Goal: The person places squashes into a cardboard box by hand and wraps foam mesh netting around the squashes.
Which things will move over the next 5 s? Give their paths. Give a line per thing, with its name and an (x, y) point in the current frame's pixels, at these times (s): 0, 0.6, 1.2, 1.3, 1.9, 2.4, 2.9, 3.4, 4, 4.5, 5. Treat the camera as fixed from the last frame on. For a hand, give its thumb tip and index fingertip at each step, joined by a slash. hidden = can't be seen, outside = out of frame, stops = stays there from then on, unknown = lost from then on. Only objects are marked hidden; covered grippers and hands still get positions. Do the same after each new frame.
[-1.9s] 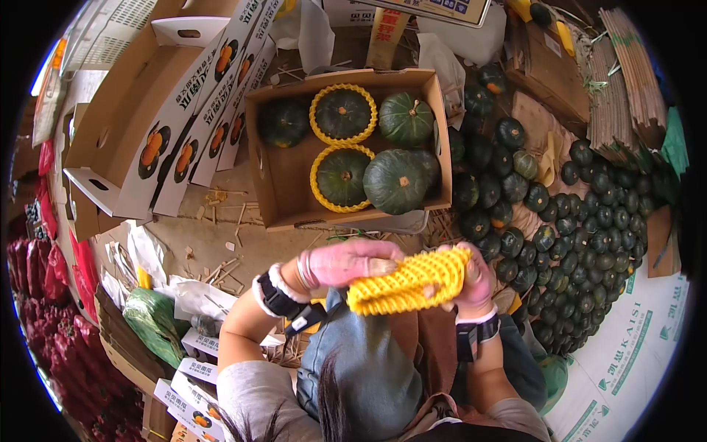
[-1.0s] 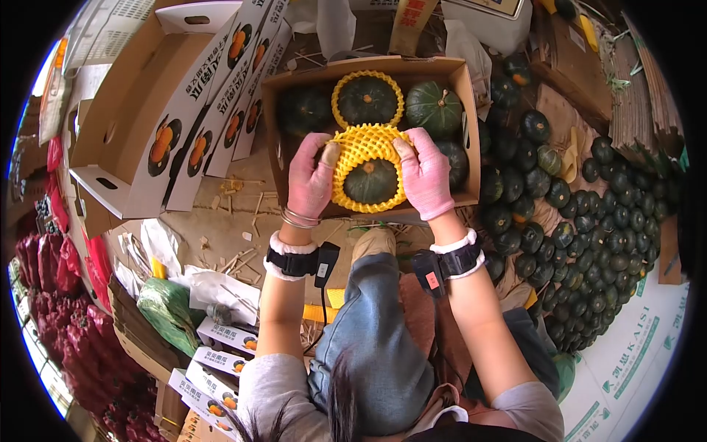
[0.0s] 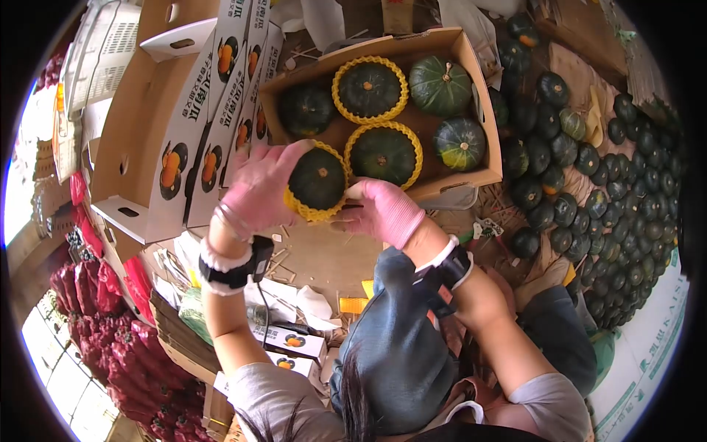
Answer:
dark green squash: (317, 179) (349, 173) (338, 175) stops
dark green squash: (306, 109) (306, 109) (323, 108) (328, 103) (420, 116) stops
yellow foam net sleeve: (317, 182) (348, 170) (337, 175) stops
yellow foam net sleeve: hidden hidden (569, 277) (569, 277) (575, 268) (525, 208) (474, 210) (457, 223) (426, 172) (423, 164) (444, 147)
left hand: (295, 217)/(306, 142) (328, 186)/(336, 147) (343, 126)/(320, 75) (359, 126)/(345, 71) (448, 173)/(446, 158) (528, 244)/(513, 223) (455, 214)/(463, 201) (452, 239)/(443, 220) (403, 152)/(410, 110) (409, 141)/(411, 104) (414, 145)/(410, 146)
right hand: (350, 190)/(332, 189) (367, 188)/(367, 179) (518, 291)/(519, 288) (527, 296)/(532, 291) (573, 268)/(577, 272) (516, 266)/(523, 216) (504, 204)/(496, 196) (459, 217)/(456, 201) (436, 162)/(452, 116) (436, 160)/(451, 124) (489, 125)/(489, 123)

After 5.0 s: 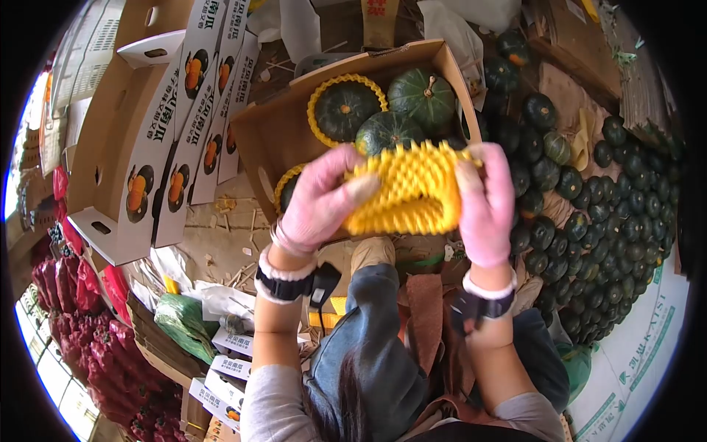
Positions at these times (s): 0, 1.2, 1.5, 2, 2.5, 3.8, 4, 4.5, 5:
dark green squash: (390, 139) (379, 191) (379, 190) (271, 151) (283, 138) stops
yellow foam net sleeve: (407, 190) (378, 185) (378, 187) (272, 148) (285, 138) stops
left hand: (375, 185)/(372, 183) (372, 213)/(362, 166) (372, 226)/(352, 162) (277, 184)/(240, 131) (260, 147)/(272, 110) (402, 217)/(420, 166) (346, 271)/(328, 212) outside outside
right hand: (461, 165)/(462, 161) (413, 217)/(411, 181) (416, 208)/(410, 169) (326, 181)/(327, 119) (307, 167)/(308, 129) (553, 393)/(558, 383) outside (485, 328)/(488, 319) (478, 332)/(478, 327)

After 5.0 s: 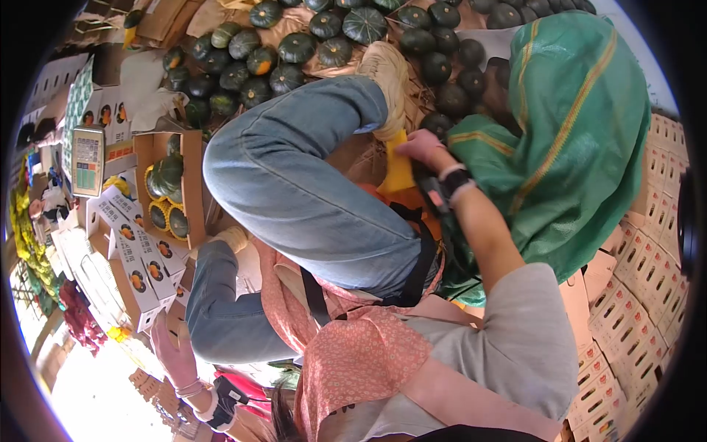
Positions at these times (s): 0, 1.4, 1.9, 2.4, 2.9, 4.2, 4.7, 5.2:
bunch of yellow foam nets: hidden hidden hidden hidden (441, 159) (199, 242) (242, 215) (259, 190)
bunch of yellow foam nets: hidden hidden hidden hidden hidden (341, 317) (432, 137) (479, 85)
left hand: (181, 326)/(161, 312) (225, 316)/(209, 299) (231, 319)/(212, 304) (236, 326)/(218, 311) (232, 316)/(217, 299) (216, 265)/(201, 248) (237, 221)/(241, 212) (241, 198)/(247, 191)
right hand: (397, 149)/(406, 145) (419, 237)/(388, 214) (446, 235)/(426, 217) (457, 240)/(449, 226) (469, 191)/(460, 184) (214, 273)/(155, 216) (435, 168)/(430, 127) (435, 132)/(434, 120)

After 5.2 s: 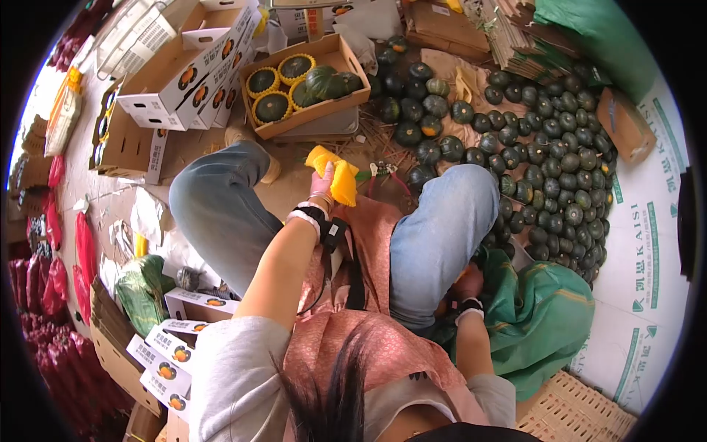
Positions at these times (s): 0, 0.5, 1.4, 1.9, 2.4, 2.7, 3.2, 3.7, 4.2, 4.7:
ribbed green squash with stem: (323, 82) (323, 82) (323, 82) (323, 82) (323, 82) (323, 82) (323, 82) (323, 82) (304, 90) (308, 94)
bunch of yellow foam nets: (335, 173) (345, 167) (333, 151) stops
bunch of yellow foam nets: (503, 269) (575, 265) (444, 135) stops
yellow foam net sleeve: hidden hidden (342, 146) (305, 173) (330, 184) (354, 180) (321, 163) (327, 83) (303, 84) (308, 92)
left hand: (329, 162)/(331, 164) (335, 157)/(325, 160) (336, 157)/(348, 142) (287, 177)/(295, 170) (297, 172)/(306, 170) (347, 181)/(341, 171) (300, 117)/(321, 124) (318, 71)/(314, 72) (288, 78)/(288, 79) (285, 81)/(282, 84)
right hand: (460, 268)/(464, 262) (556, 270)/(554, 268) (322, 188)/(337, 166) (313, 180)/(328, 170) (350, 187)/(340, 179) (356, 169)/(350, 161) (351, 163)/(334, 162) (340, 76)/(341, 82) (317, 72)/(319, 72) (322, 66)/(332, 69)

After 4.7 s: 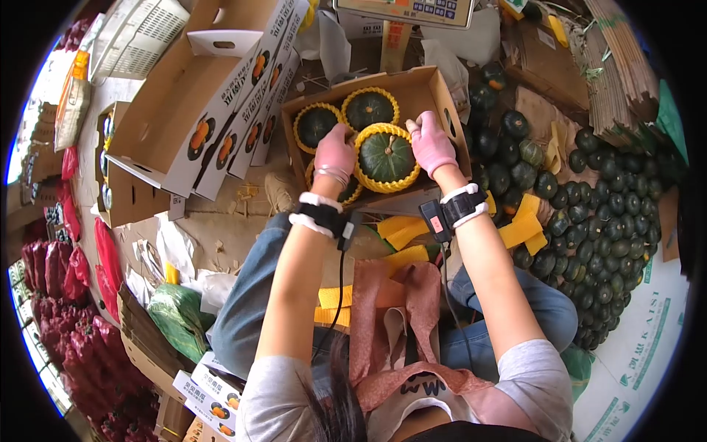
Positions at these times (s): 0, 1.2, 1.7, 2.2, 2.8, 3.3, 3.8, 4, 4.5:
ribbed green squash with stem: (386, 157) (433, 90) (411, 102) (417, 104) stops
green squash with yellow patch: (442, 153) (442, 153) (442, 153) (446, 151) (375, 166) (367, 193) stops
yellow foam net sleeve: (386, 157) (423, 88) (408, 103) (417, 105) stops
yellow foam net sleeve: hidden hidden hidden (524, 226) (518, 221) (449, 286) (425, 319) (435, 297) (438, 335)
left hand: (353, 133)/(348, 133) (401, 113)/(392, 85) (391, 129)/(380, 95) (429, 169)/(455, 146) (370, 160)/(362, 145) (459, 303)/(455, 288) (433, 336)/(432, 321) (437, 324)/(429, 310) (422, 342)/(428, 329)
right hand: (410, 121)/(422, 125) (419, 114)/(437, 64) (410, 126)/(399, 82) (529, 218)/(553, 217) (510, 224)/(515, 225) (437, 293)/(451, 280) (429, 319)/(433, 310) (435, 300)/(453, 291) (438, 332)/(439, 322)

